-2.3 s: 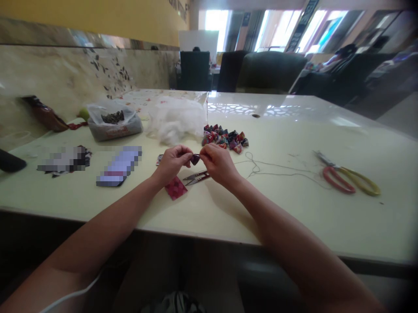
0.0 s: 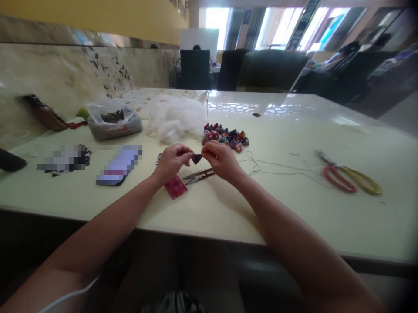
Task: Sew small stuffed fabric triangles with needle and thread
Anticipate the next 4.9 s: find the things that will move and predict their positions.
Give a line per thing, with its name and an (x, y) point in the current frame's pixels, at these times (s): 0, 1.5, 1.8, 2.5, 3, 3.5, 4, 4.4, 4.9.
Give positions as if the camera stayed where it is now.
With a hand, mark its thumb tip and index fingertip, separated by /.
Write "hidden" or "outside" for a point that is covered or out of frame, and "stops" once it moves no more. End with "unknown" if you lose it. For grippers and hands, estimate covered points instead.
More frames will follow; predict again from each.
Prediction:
dark purple stuffed fabric triangle: (197, 158) (197, 164) (198, 165) (200, 165) (196, 162) (196, 156) (195, 153) (191, 150) (188, 149)
sewing needle with dark thread: (202, 155) (195, 157) (199, 152) (212, 136) (199, 159) (200, 153) (196, 159) (206, 150) (194, 162)
left hand: (195, 154)/(193, 155) (202, 157)/(199, 161) (194, 166)/(196, 167) (196, 161)/(197, 163) (194, 156)/(194, 158) (198, 154)/(196, 152) (195, 150)/(193, 148) (190, 148)/(189, 147) (184, 148)/(190, 148)
right hand: (204, 153)/(206, 159) (198, 159)/(198, 162) (192, 160)/(189, 168) (213, 135)/(218, 140) (200, 160)/(202, 163) (200, 154)/(203, 159) (192, 157)/(189, 159) (207, 149)/(208, 153) (195, 162)/(197, 166)

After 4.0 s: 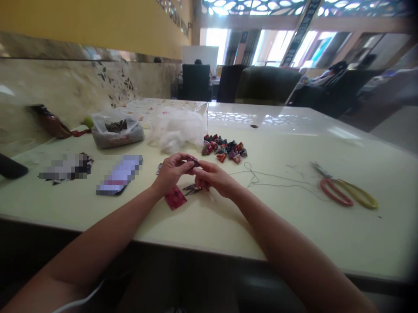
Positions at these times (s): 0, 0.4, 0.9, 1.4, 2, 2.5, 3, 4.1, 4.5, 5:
dark purple stuffed fabric triangle: (195, 164) (191, 161) (188, 160) (188, 161) (192, 164) (190, 164) (209, 169) (197, 169) stops
sewing needle with dark thread: (197, 170) (206, 162) (194, 173) (207, 160) (204, 167) (217, 156) (204, 160) (206, 161) (216, 147) (199, 166)
left hand: (196, 162)/(194, 160) (190, 159)/(190, 158) (185, 159)/(190, 159) (183, 159)/(187, 159) (190, 160)/(189, 159) (190, 160)/(187, 160) (194, 163)/(191, 163) (206, 180)/(209, 173) (201, 170)/(199, 168) (202, 170)/(197, 164)
right hand: (193, 169)/(189, 170) (207, 161)/(208, 164) (195, 173)/(197, 177) (208, 162)/(208, 164) (204, 167)/(206, 172) (216, 155)/(218, 157) (204, 161)/(208, 164) (212, 152)/(214, 158) (217, 145)/(220, 151) (198, 168)/(200, 169)

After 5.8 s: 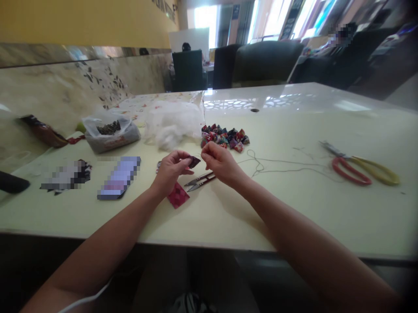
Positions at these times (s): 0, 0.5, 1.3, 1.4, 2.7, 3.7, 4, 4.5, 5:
sewing needle with dark thread: (201, 153) (199, 157) (199, 157) (199, 157) (198, 158) (196, 159) (195, 158) (196, 161) (197, 161)
left hand: (193, 159)/(190, 158) (194, 159)/(191, 158) (194, 158)/(191, 158) (194, 159)/(191, 159) (193, 158)/(192, 159) (194, 162)/(194, 161) (193, 160)/(192, 160) (197, 163)/(193, 164) (202, 170)/(198, 170)
right hand: (202, 155)/(204, 159) (202, 157)/(203, 162) (202, 157)/(203, 162) (201, 158)/(203, 163) (200, 159)/(202, 163) (197, 159)/(198, 163) (197, 159)/(197, 161) (199, 161)/(200, 165) (200, 164)/(201, 167)

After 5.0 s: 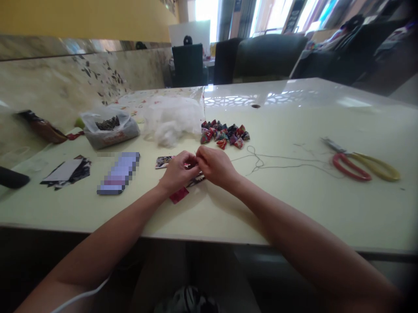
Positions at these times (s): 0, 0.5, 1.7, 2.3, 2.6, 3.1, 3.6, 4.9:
dark purple stuffed fabric triangle: (192, 165) (202, 177) (191, 163) (191, 162) (190, 159) (177, 156) stops
sewing needle with dark thread: (197, 156) (210, 144) (197, 159) (193, 160) (196, 157) hidden hidden hidden
left hand: (201, 165)/(197, 165) (209, 172)/(206, 174) (193, 154)/(189, 157) (194, 155)/(190, 158) (190, 150)/(195, 155) (178, 147)/(178, 147) (183, 147)/(183, 151) (183, 147)/(182, 149)
right hand: (199, 159)/(200, 162) (208, 138)/(215, 143) (196, 159)/(201, 164) (195, 161)/(198, 164) (196, 161)/(199, 163) (202, 177)/(198, 174) (193, 165)/(195, 167) (201, 174)/(200, 171)

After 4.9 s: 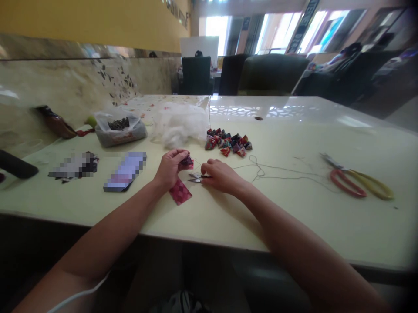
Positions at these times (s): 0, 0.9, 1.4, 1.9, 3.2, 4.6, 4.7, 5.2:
small thread snips: (201, 177) (205, 157) (199, 160) (199, 161) (206, 156) (208, 150) (204, 154) (196, 162)
right hand: (204, 178)/(204, 176) (208, 162)/(207, 161) (201, 154)/(203, 168) (201, 154)/(201, 168) (194, 162)/(198, 164) (209, 144)/(205, 158) (206, 147)/(203, 162) (197, 160)/(198, 172)

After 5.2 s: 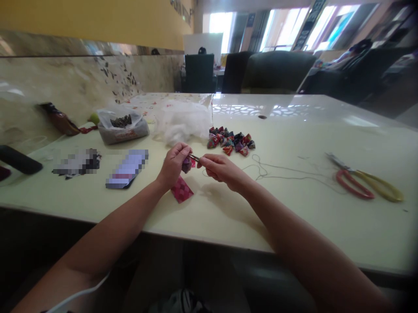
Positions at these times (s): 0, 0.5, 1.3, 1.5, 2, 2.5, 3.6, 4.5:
dark purple stuffed fabric triangle: (187, 164) (187, 165) (183, 160) (181, 161) (189, 166) (188, 166) (192, 162) (197, 157)
small thread snips: (198, 160) (197, 163) (202, 166) (199, 180) (204, 182) stops
sewing needle with dark thread: hidden hidden hidden hidden (194, 168) (207, 164) (198, 160) (205, 154)
left hand: (190, 147)/(189, 154) (192, 149)/(190, 155) (186, 146)/(184, 152) (186, 147)/(184, 153) (197, 155)/(195, 161) (193, 153)/(192, 159) (191, 147)/(199, 152) (205, 160)/(202, 153)
right hand: (199, 158)/(200, 170) (198, 161)/(201, 171) (198, 168)/(207, 174) (198, 179)/(202, 178) (195, 170)/(197, 172) (206, 157)/(208, 161) (195, 166)/(200, 165) (203, 155)/(208, 159)

